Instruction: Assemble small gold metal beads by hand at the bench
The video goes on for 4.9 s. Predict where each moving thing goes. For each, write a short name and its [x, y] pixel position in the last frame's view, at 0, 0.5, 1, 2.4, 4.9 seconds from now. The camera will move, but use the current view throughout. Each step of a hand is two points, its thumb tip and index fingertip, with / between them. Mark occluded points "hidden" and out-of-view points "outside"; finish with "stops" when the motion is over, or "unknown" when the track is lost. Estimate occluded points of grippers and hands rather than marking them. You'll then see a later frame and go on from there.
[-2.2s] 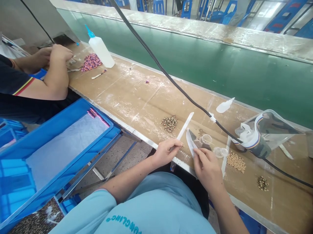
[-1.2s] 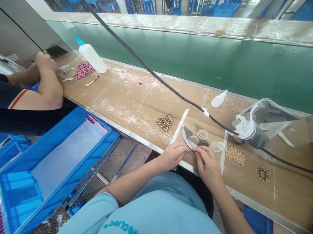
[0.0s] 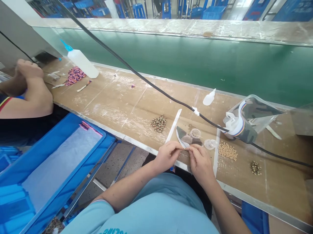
small gold metal bead: [185, 149] [186, 153] [186, 157] hidden hidden
left hand: [181, 150]/[183, 151] [187, 154]/[183, 151] [185, 156]/[184, 157] [188, 160]/[188, 158] unknown
right hand: [191, 152]/[186, 150] [189, 157]/[187, 155] [191, 161]/[187, 158] [240, 165]/[236, 163] unknown

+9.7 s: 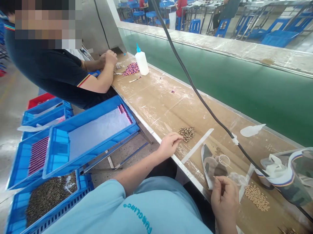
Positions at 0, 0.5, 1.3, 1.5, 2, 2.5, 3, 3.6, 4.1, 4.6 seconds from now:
small gold metal bead: hidden hidden [206, 161] [218, 173] [214, 174] stops
thin metal pin tool: [214, 177] [218, 177] [221, 179] [240, 187] [245, 184] [244, 182] [245, 182] [247, 182] [245, 181] [245, 183]
left hand: [182, 141]/[185, 142] [183, 139]/[183, 139] [208, 160]/[205, 160] [219, 173]/[216, 172] [216, 176]/[213, 175] stops
right hand: [217, 181]/[215, 180] [222, 181]/[219, 181] [225, 183]/[221, 183] [242, 192]/[238, 192] [249, 186]/[247, 187] [248, 185]/[248, 188] [249, 185]/[247, 188] [251, 185]/[250, 187] [249, 183]/[249, 186] [248, 182]/[248, 187]

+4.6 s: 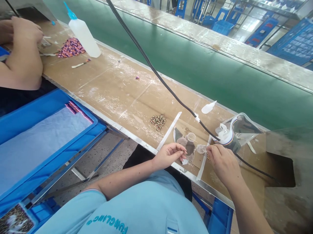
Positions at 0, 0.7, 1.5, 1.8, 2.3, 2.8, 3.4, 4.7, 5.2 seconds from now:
thin metal pin tool: [206, 150] [199, 156] [189, 155] [191, 156] [189, 155] [187, 154] [186, 154] hidden hidden
right hand: [208, 149]/[209, 152] [202, 157]/[201, 158] [193, 159]/[190, 159] [194, 157]/[192, 159] [191, 156]/[189, 157] [189, 156]/[188, 157] [188, 156]/[186, 157] stops

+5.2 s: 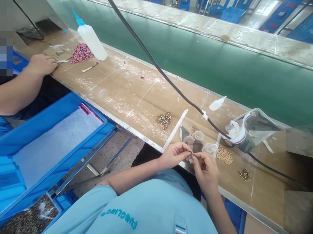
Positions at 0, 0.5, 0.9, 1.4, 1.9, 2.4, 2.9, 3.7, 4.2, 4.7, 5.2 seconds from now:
small gold metal bead: [191, 153] [193, 156] [193, 157] [191, 152] [193, 154] [211, 160] hidden hidden hidden hidden hidden
left hand: [193, 153]/[190, 153] [192, 156]/[191, 156] [192, 157]/[191, 157] [194, 154]/[189, 152] [195, 155]/[190, 153] [195, 160]/[192, 157] [195, 159]/[192, 157] [196, 159]/[193, 157] [197, 158]/[195, 157] [196, 157]/[195, 158] [192, 158]/[195, 159]
right hand: [195, 157]/[194, 157] [196, 159]/[194, 158] [197, 160]/[195, 158] [195, 160]/[192, 152] [195, 158]/[195, 156] [214, 164]/[212, 165] [238, 169]/[235, 171] [231, 165]/[228, 167] [198, 158]/[195, 158] stops

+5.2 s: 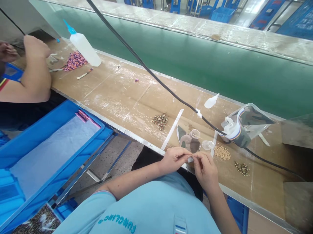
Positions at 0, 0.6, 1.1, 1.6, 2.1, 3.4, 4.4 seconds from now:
small gold metal bead: hidden hidden hidden hidden [157, 129] [161, 130] [188, 150]
thin metal pin tool: hidden hidden [199, 151] [205, 150] [212, 146] [215, 145] [190, 150]
left hand: [189, 156]/[193, 157] [190, 155]/[193, 154] [160, 129]/[160, 129] [156, 130]/[158, 129] [155, 129]/[157, 131] [162, 131]/[162, 130] [189, 150]/[186, 148]
right hand: [195, 157]/[191, 157] [196, 157]/[194, 156] [201, 153]/[200, 154] [209, 153]/[207, 154] [215, 147]/[216, 149] [218, 146]/[217, 148] [193, 151]/[192, 154]

